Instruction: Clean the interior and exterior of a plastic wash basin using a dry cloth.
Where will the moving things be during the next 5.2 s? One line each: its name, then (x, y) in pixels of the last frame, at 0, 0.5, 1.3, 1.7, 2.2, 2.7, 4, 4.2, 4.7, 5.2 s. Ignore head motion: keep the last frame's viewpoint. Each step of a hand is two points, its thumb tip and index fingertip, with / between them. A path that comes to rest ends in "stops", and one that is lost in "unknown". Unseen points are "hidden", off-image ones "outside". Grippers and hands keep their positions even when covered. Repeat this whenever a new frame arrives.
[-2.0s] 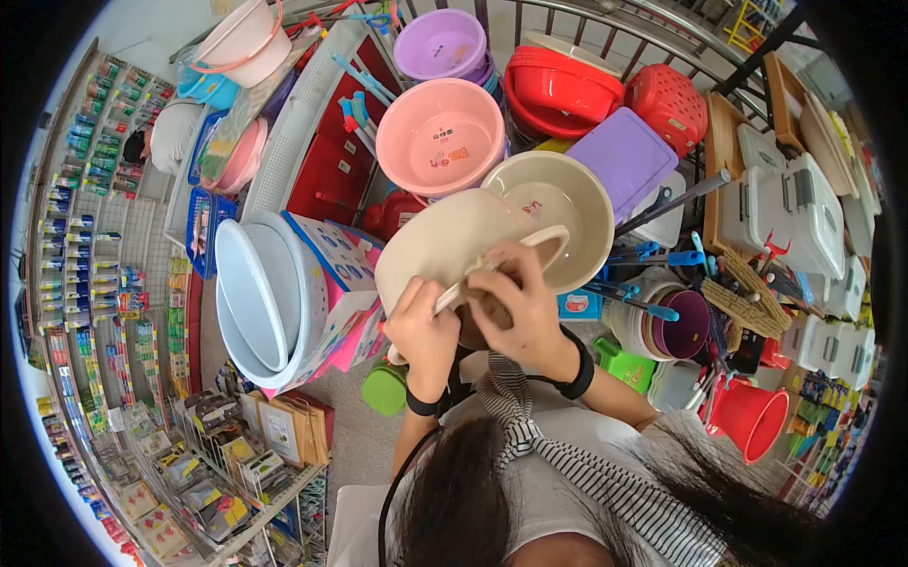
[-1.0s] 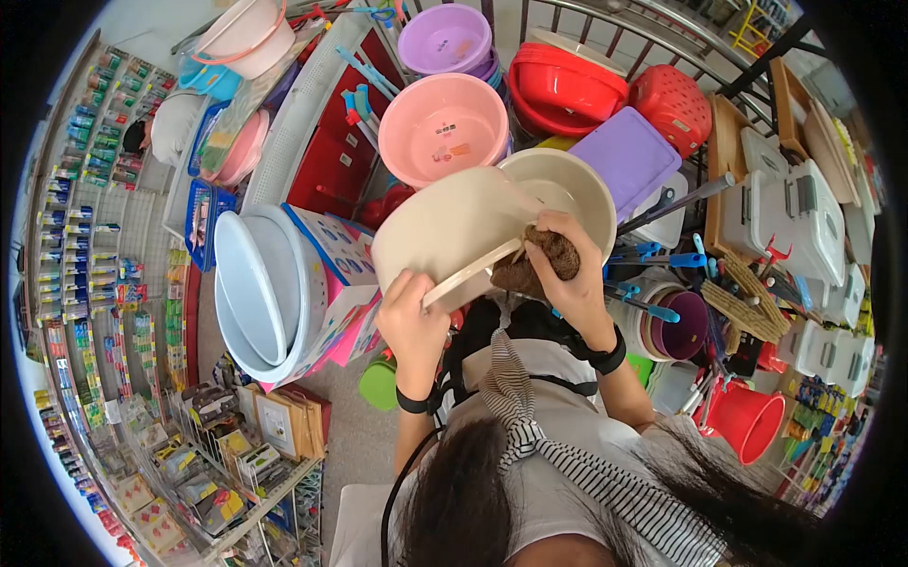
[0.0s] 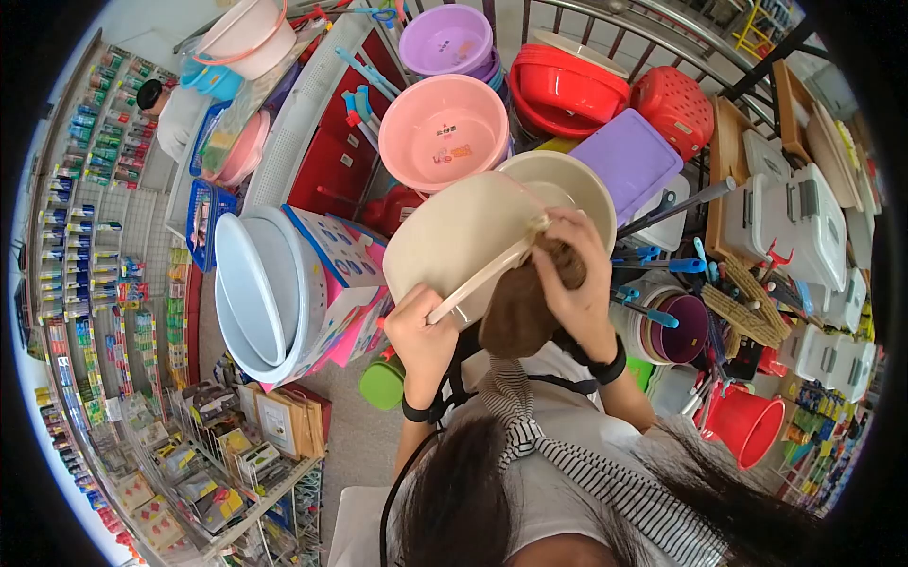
peach-beige plastic wash basin: (468, 245) (475, 258) (476, 254) (462, 240) (480, 250) (466, 240) (465, 235) (462, 244) (466, 261) (511, 198)
brown cleaning cloth: (528, 298) (510, 313) (553, 285) (549, 281) (506, 308) (515, 302) (509, 307) (557, 282) (583, 271) (648, 260)
left hand: (440, 305)/(431, 315) (454, 295)/(450, 299) (445, 310)/(436, 321) (441, 308)/(431, 317) (468, 295)/(467, 289) (454, 298)/(451, 308) (435, 303)/(429, 319) (417, 314)/(408, 328) (388, 294)/(377, 308) (435, 278)/(392, 242)
right hand: (535, 257)/(542, 237) (510, 289)/(512, 268) (549, 262)/(558, 244) (552, 242)/(562, 221) (497, 295)/(501, 274) (508, 290)/(513, 268) (506, 290)/(510, 268) (568, 233)/(577, 212) (575, 232)/(581, 214) (629, 232)/(649, 201)

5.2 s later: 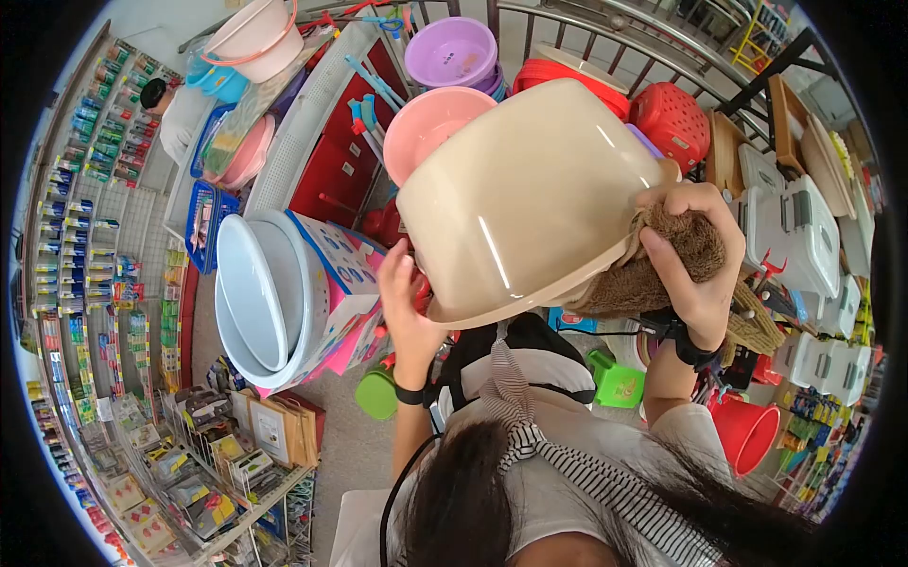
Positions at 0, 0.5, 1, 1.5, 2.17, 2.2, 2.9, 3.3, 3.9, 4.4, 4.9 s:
peach-beige plastic wash basin: (528, 206) (532, 236) (546, 278) (547, 280) (549, 283) (548, 283) (551, 285) (558, 281) (564, 276) (552, 287) (558, 289)
brown cleaning cloth: (657, 262) (631, 189) (548, 235) (539, 254) (537, 278) (539, 270) (522, 349) (494, 252) (505, 261) (562, 245) (596, 328)
left hand: (446, 283)/(407, 246) (455, 306)/(455, 288) (462, 324)/(468, 302) (459, 326)/(466, 302) (464, 321)/(471, 303) (463, 323)/(470, 305) (469, 331)/(475, 309) (470, 333)/(475, 308) (472, 343)/(476, 310) (469, 350)/(472, 323) (471, 349)/(477, 328)
right hand: (639, 237)/(658, 209) (636, 134)/(650, 114) (529, 200)/(537, 178) (509, 253)/(509, 216) (502, 263)/(497, 250) (511, 253)/(506, 242) (522, 334)/(508, 326) (496, 255)/(508, 227) (496, 288)/(480, 277) (561, 231)/(550, 215) (598, 310)/(593, 302)

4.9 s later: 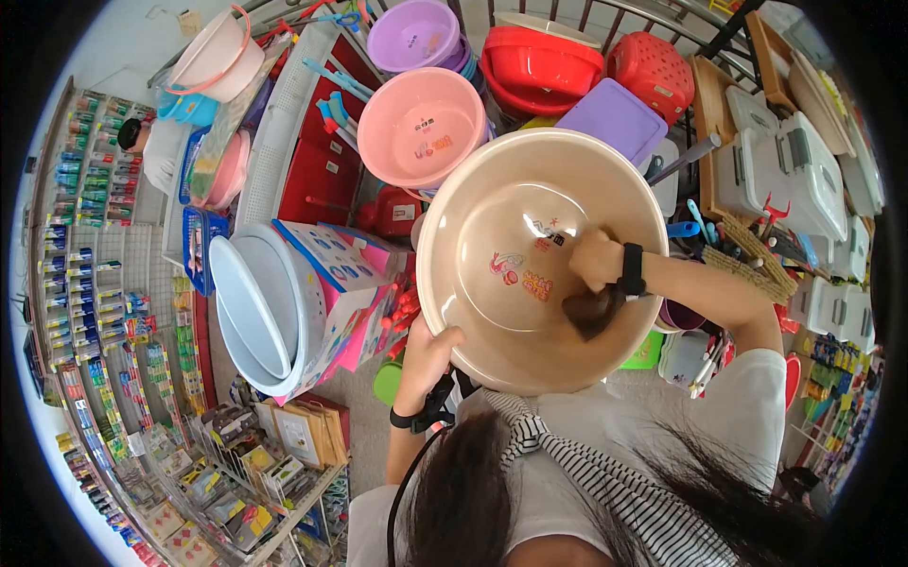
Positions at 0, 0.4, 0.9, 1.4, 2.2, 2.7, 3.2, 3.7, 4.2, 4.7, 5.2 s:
peach-beige plastic wash basin: (541, 261) (531, 256) (524, 257) (525, 260) (514, 256) (522, 260) (495, 258) (450, 264) (532, 219) (509, 199) (416, 126)
brown cleaning cloth: (593, 295) (478, 322) (526, 280) (584, 276) (570, 225) (518, 352) (604, 303) (590, 320) (605, 305) (593, 289) (509, 157)
left hand: (457, 334)/(461, 312) (451, 329)/(455, 305) (446, 331)/(448, 312) (447, 336)/(450, 312) (443, 337)/(442, 311) (448, 337)/(449, 313) (430, 343)/(429, 317) (385, 354)/(379, 331) (454, 257)/(438, 253) (429, 239)/(421, 230) (353, 183)/(345, 179)
right hand: (592, 276)/(587, 268) (492, 328)/(471, 315) (509, 288)/(496, 290) (574, 241)/(572, 246) (571, 209)/(561, 195) (558, 337)/(537, 331) (607, 286)/(573, 257) (562, 273)/(562, 261) (612, 247)/(614, 251) (600, 241)/(603, 241) (481, 108)/(492, 88)

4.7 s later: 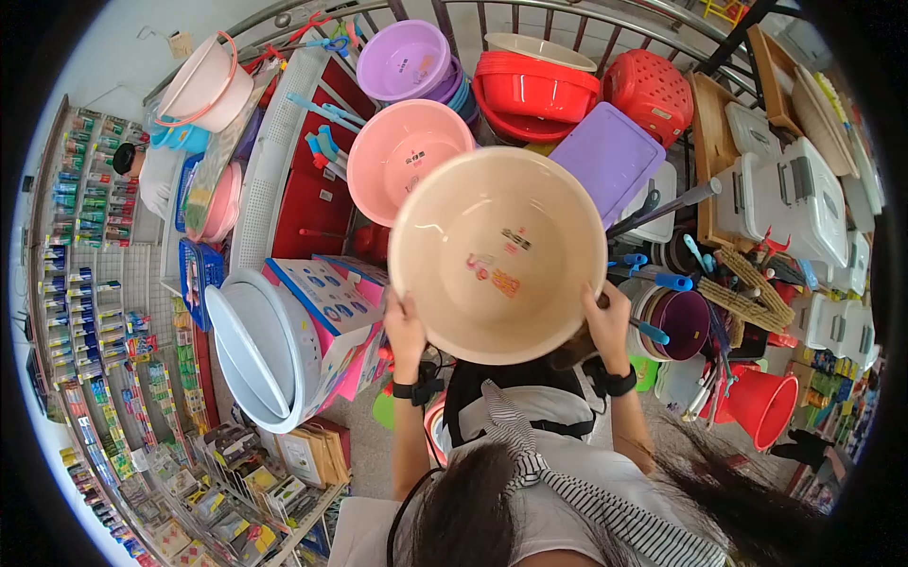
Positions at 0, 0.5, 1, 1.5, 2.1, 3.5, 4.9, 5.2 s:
peach-beige plastic wash basin: (497, 255) (398, 172) (396, 149) (411, 157) stops
cream-beige plastic wash basin: (520, 234) (520, 234) (520, 234) (520, 234) (520, 234) (528, 243) (460, 315) (486, 337)
brown cleaning cloth: (580, 342) (498, 205) (483, 186) (481, 199) (545, 225) (568, 315) (681, 335) (468, 321)
left hand: (417, 293)/(410, 282) (341, 230)/(334, 224) (348, 201)/(342, 201) (380, 213)/(374, 213) (387, 218)/(378, 218) (466, 266)/(454, 264) (366, 352)/(354, 321) (390, 359)/(387, 317)
right hand: (589, 294)/(593, 292) (469, 153)/(480, 130) (456, 142)/(467, 122) (468, 159)/(480, 139) (567, 178)/(565, 182) (574, 285)/(590, 289) (695, 296)/(702, 286) (461, 334)/(476, 279)

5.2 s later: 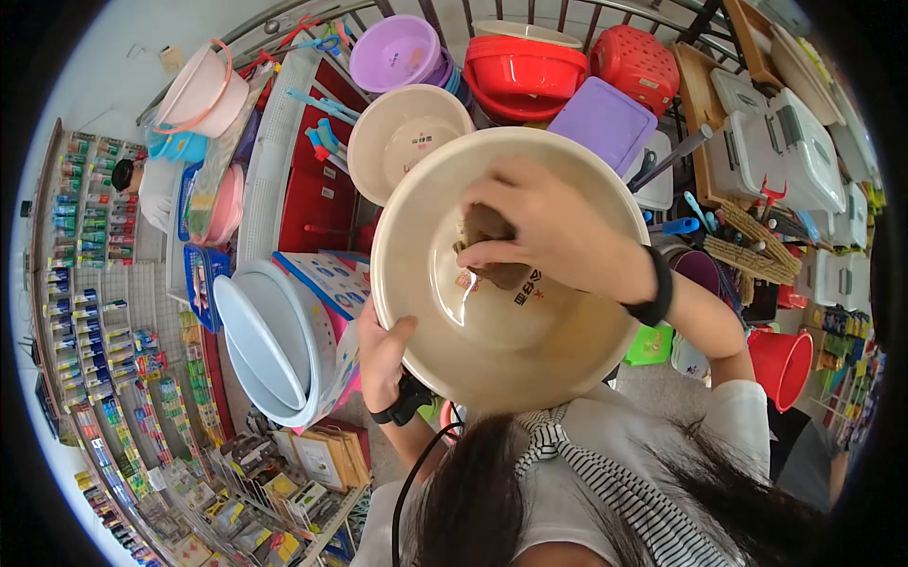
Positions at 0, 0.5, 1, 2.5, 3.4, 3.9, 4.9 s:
cream-beige plastic wash basin: (509, 269) (499, 279) (493, 276) (512, 299) (505, 296) (510, 290) (505, 282)
brown cleaning cloth: (492, 244) (482, 248) (437, 295) (544, 354) (452, 325) (447, 312) (474, 293)
left hand: (409, 323)/(403, 282) (411, 325)/(402, 278) (407, 329)/(399, 280) (428, 338)/(421, 289) (425, 339)/(417, 294) (426, 335)/(419, 290) (420, 339)/(411, 295)
right hand: (486, 258)/(496, 201) (493, 285)/(467, 229) (451, 323)/(429, 307) (544, 358)/(528, 350) (463, 336)/(441, 316) (463, 330)/(440, 320) (495, 308)/(474, 303)

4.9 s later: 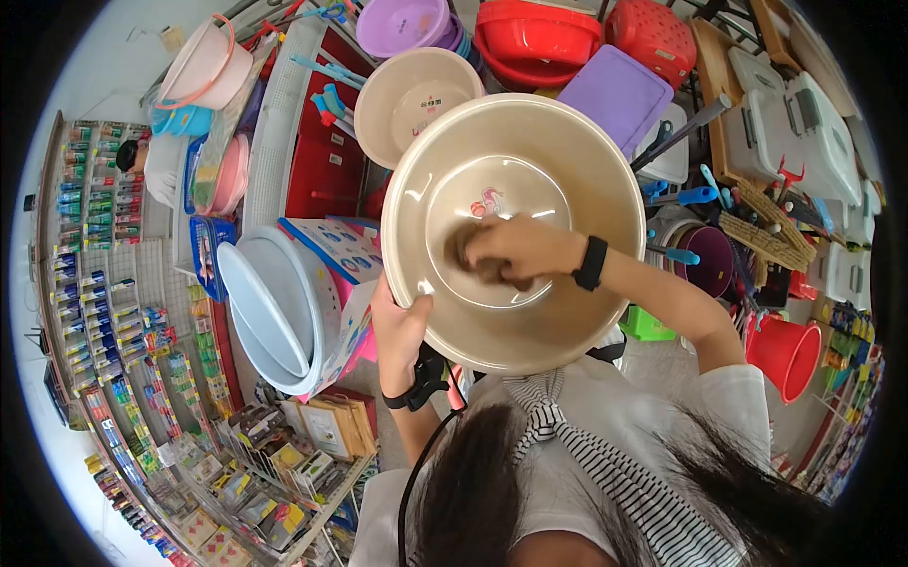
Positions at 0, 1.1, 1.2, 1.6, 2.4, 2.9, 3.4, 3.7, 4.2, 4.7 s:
cream-beige plastic wash basin: (514, 235) (511, 236) (516, 235) (526, 229) (527, 221) (514, 228) (518, 234) (508, 212) (468, 166) (487, 204)
brown cleaning cloth: (482, 252) (476, 180) (484, 143) (424, 182) (427, 158) (534, 117) (553, 127) (553, 92) (511, 188) (534, 218)
left hand: (423, 298)/(416, 252) (427, 304)/(416, 263) (431, 304)/(420, 264) (437, 306)/(430, 265) (435, 291)/(428, 247) (431, 290)/(424, 245) (429, 292)/(423, 247) (425, 287)/(410, 251) (452, 258)/(433, 274) (467, 276)/(455, 290)
right hand: (504, 269)/(482, 262) (474, 210)/(467, 164) (474, 176)/(477, 126) (448, 238)/(432, 202) (448, 199)/(433, 166) (521, 118)/(527, 79) (531, 109)/(525, 82) (536, 89)/(532, 49) (504, 231)/(506, 196) (525, 264)/(529, 244)

